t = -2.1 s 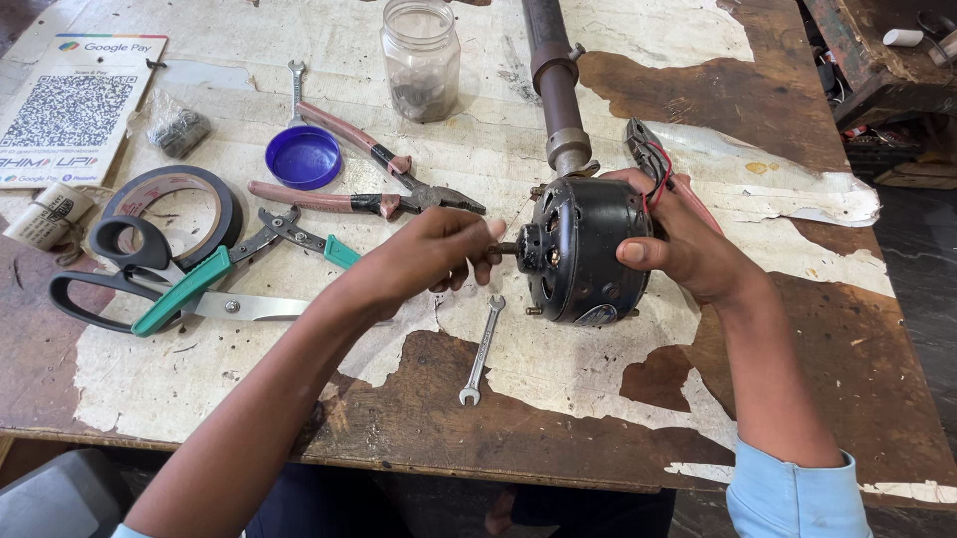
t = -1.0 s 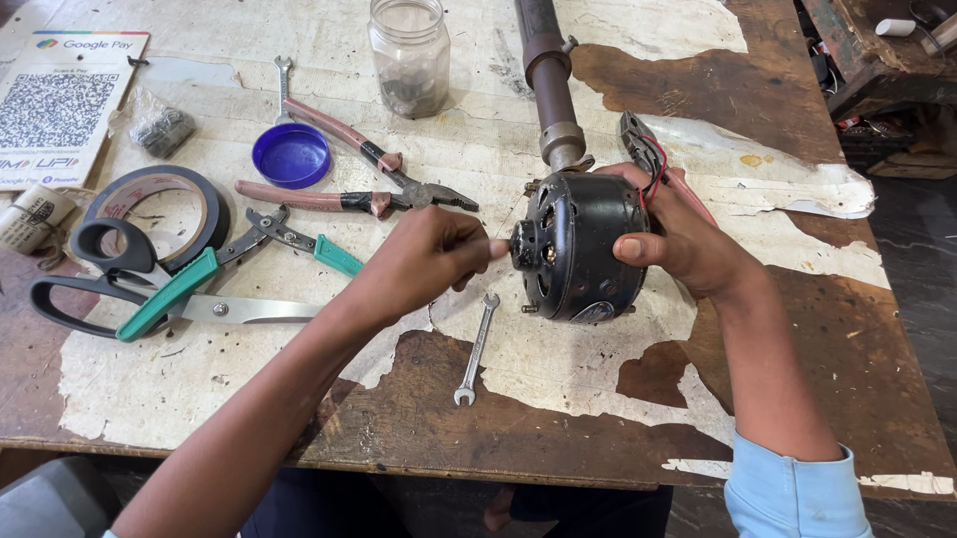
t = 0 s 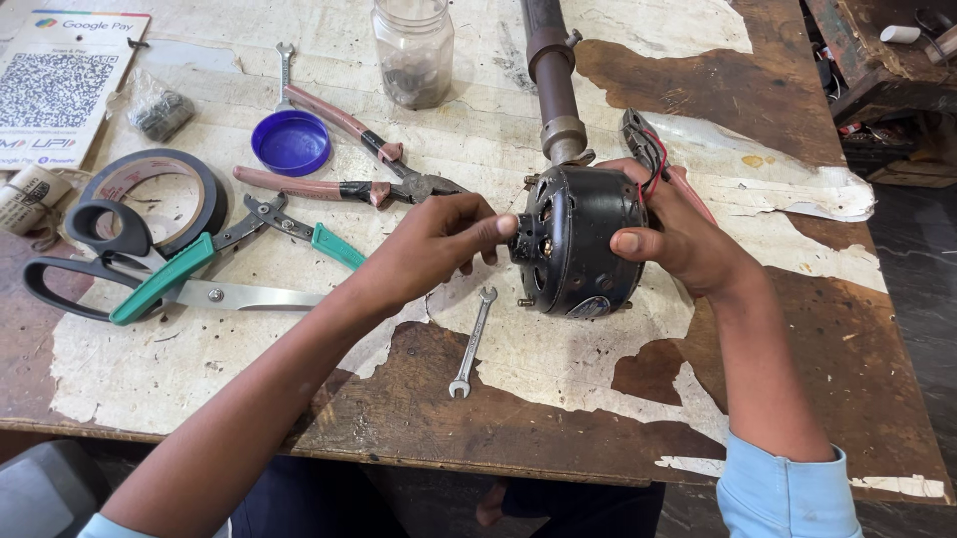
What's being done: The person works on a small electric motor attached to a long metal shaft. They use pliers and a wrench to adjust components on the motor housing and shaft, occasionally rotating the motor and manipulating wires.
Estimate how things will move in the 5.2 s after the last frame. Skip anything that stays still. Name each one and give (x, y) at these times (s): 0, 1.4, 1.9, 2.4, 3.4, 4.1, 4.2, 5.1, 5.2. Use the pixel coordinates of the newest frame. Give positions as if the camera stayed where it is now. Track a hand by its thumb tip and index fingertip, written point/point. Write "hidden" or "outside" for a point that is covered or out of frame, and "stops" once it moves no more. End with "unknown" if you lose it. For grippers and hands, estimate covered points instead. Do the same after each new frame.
black electric motor: (577, 242) (590, 260) (588, 259) (591, 258) (634, 237) (585, 231) (567, 214) (585, 184) (569, 193)
red-handled pliers: (668, 173) (668, 173) (677, 196) (714, 172) (727, 145) (663, 152) (654, 151) (654, 132) (653, 138)
left hand: (509, 221)/(488, 256) (641, 234)/(653, 177) (624, 202)/(634, 209) (653, 214)/(641, 214) (675, 270)/(644, 152) (625, 287)/(627, 151) (607, 272)/(612, 129) (635, 214)/(541, 107) (618, 220)/(481, 137)
right hand: (616, 247)/(582, 188) (677, 157)/(687, 189) (640, 230)/(681, 235) (678, 197)/(704, 177) (671, 150)/(700, 135) (638, 173)/(619, 154) (638, 182)/(622, 143) (619, 162)/(658, 102) (615, 173)/(649, 110)

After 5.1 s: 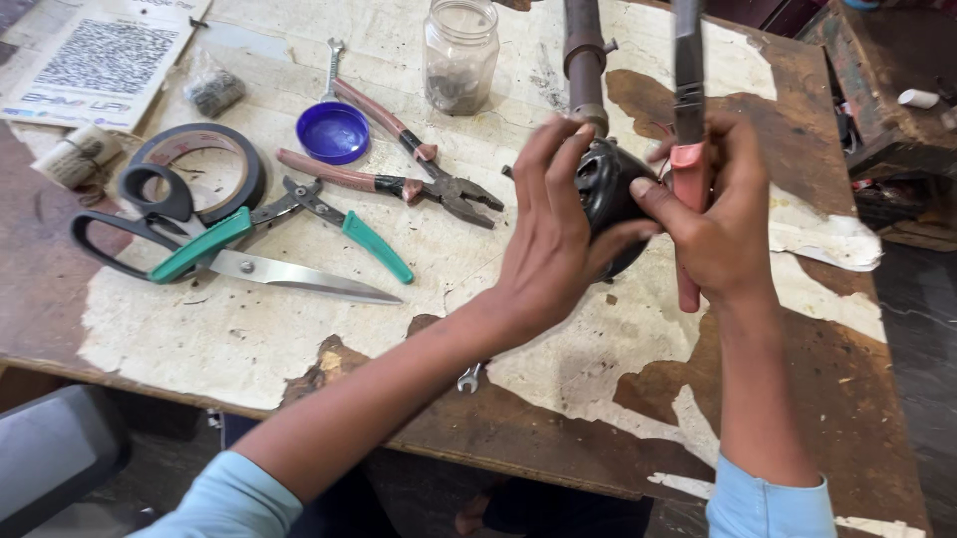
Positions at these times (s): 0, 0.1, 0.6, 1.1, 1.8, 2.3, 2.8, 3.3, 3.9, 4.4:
black electric motor: (610, 200) (595, 206) (634, 219) (625, 185) (595, 187) (588, 192) (581, 193) (573, 193) (578, 199) (576, 205)
red-handled pliers: (689, 157) (688, 161) (739, 186) (753, 187) (709, 194) (686, 195) (688, 194) (683, 269) (674, 346) (703, 319)
left hand: (655, 232)/(580, 125) (639, 236)/(523, 147) (630, 289)/(581, 199) (623, 251)/(585, 134) (532, 162)/(567, 176) (544, 142)/(534, 159) (551, 169)/(538, 149) (533, 170)/(530, 150) (547, 176)/(538, 155) (558, 170)/(533, 155)
right hand: (643, 183)/(685, 132) (638, 193)/(676, 138) (697, 182)/(700, 168) (717, 162)/(690, 166) (682, 180)/(667, 182) (668, 203)/(662, 194) (665, 206)/(666, 193) (670, 275)/(702, 237) (652, 365)/(677, 345) (695, 350)/(722, 293)

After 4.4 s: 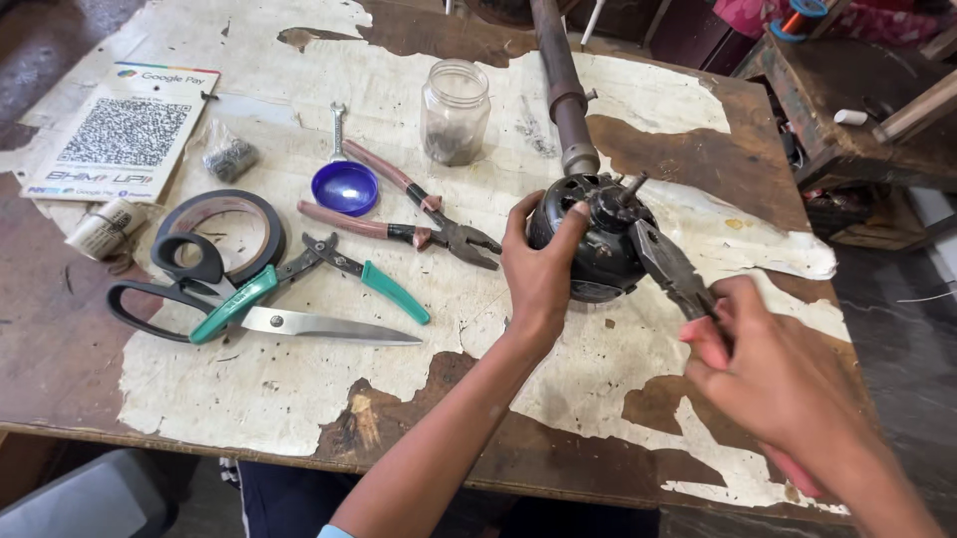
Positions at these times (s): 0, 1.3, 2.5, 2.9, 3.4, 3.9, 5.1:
black electric motor: (592, 236) (584, 219) (578, 216) (578, 223) (574, 206) (609, 215) (636, 228)
red-handled pliers: (712, 335) (751, 267) (833, 268) (763, 148) (701, 270) (711, 278) (711, 278)
left hand: (578, 206)/(548, 191) (540, 186)/(534, 172) (522, 191)/(528, 161) (524, 201)/(530, 167) (504, 196)/(515, 166) (542, 214)/(554, 186) (578, 211)/(589, 217)
right hand: (706, 363)/(726, 310) (747, 313)/(770, 221) (749, 234)/(730, 220) (732, 226)/(720, 177) (661, 270)/(674, 231) (718, 179)/(631, 162) (712, 193)/(679, 158)

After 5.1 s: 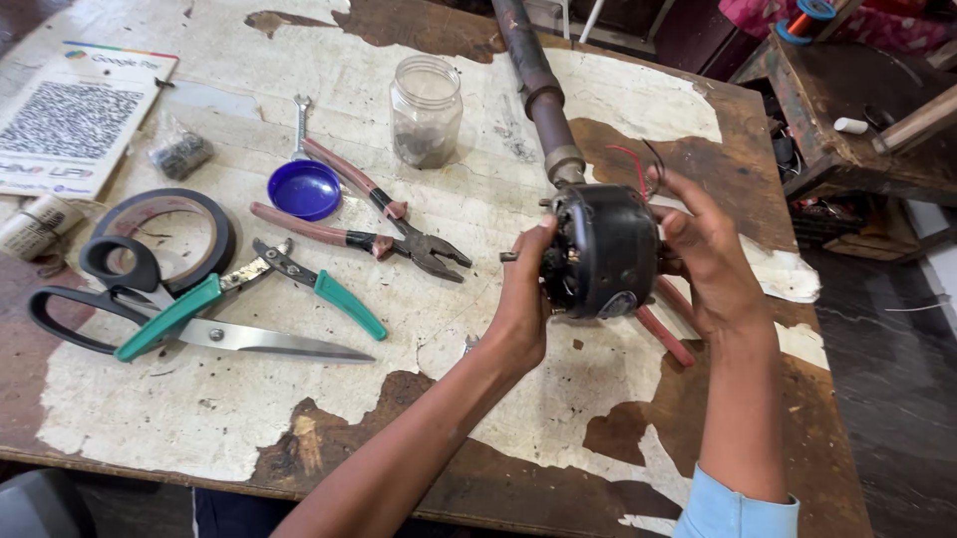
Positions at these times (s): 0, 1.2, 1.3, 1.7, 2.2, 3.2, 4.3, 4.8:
black electric motor: (601, 251) (533, 253) (532, 252) (539, 263) (523, 261) (547, 261) stops
red-handled pliers: (658, 311) (658, 311) (658, 311) (642, 279) (627, 246) (641, 279) stops
left hand: (542, 230)/(557, 235) (486, 232)/(551, 214) (482, 236)/(557, 218) (505, 253)/(559, 240) (504, 256)/(553, 242) (503, 223)/(550, 213) (498, 229)/(552, 214) (501, 237)/(553, 225)
right hand: (672, 223)/(650, 181) (602, 241)/(630, 202) (596, 283)/(632, 237) (620, 283)/(652, 279) (613, 218)/(607, 203) (552, 180)/(564, 197) (543, 178)/(544, 180) (598, 113)/(595, 132)

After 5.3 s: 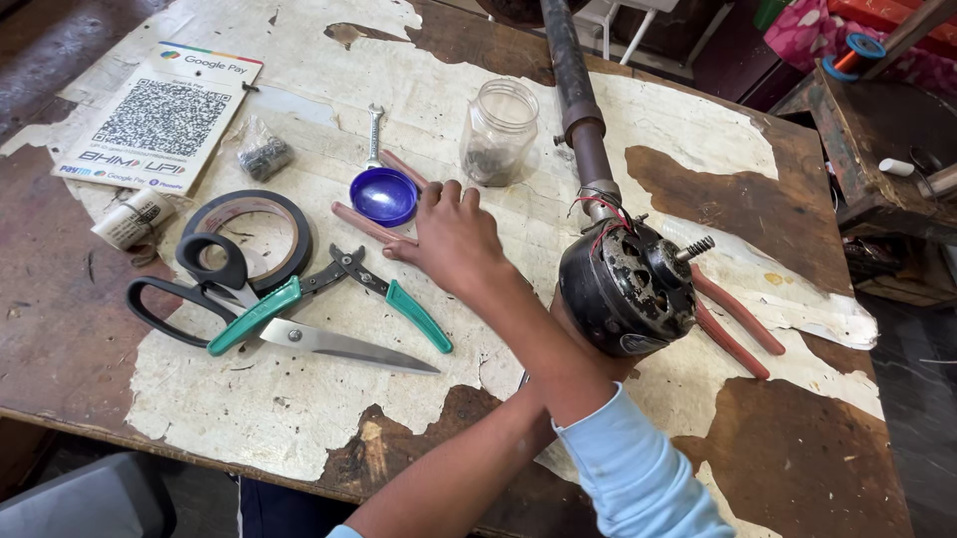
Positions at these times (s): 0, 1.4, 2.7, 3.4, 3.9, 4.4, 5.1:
black electric motor: (628, 287) (651, 284) (615, 283) (620, 283) (619, 277) stops
pink pliers with black tape: (419, 224) (550, 166) (836, 233) (845, 243) (838, 240) (864, 253) (858, 236)
blue plastic jar lid: (383, 196) (419, 206) (387, 253) stops
left hand: (561, 293)/(598, 290) (572, 273)/(626, 272) (565, 248)/(632, 239) (575, 256)/(640, 244) (571, 249)/(635, 239) (570, 258)/(636, 249) (561, 267)/(633, 257)
right hand: (382, 254)/(440, 181) (511, 192)/(510, 157) outside/(918, 163) outside/(928, 135) (934, 184)/(911, 172) outside/(950, 192) outside

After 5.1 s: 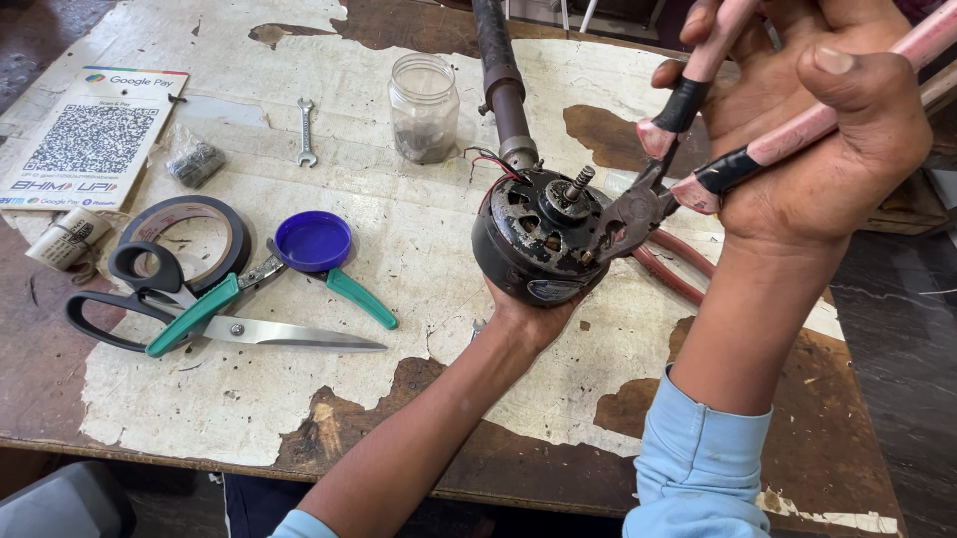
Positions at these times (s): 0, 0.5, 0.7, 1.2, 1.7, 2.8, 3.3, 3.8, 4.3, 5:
pink pliers with black tape: (703, 146) (711, 138) (711, 141) (718, 154) (704, 155) (720, 174) (699, 210) (634, 245) (621, 287) (621, 287)
left hand: (490, 233)/(561, 214) (499, 235)/(565, 218) (500, 234)/(564, 218) (495, 232)/(562, 212) (493, 223)/(555, 202) (484, 226)/(546, 200) (486, 227)/(546, 205) (493, 232)/(550, 213) (496, 223)/(554, 204) (497, 234)/(559, 226)
right hand: (821, 88)/(751, 8) (830, 89)/outside (845, 110)/outside (795, 93)/(826, 23) (810, 94)/(773, 22) (786, 76)/(813, 52) (668, 135)/(713, 94) (595, 177)/(640, 152) (577, 176)/(535, 163) (542, 211)/(506, 171)

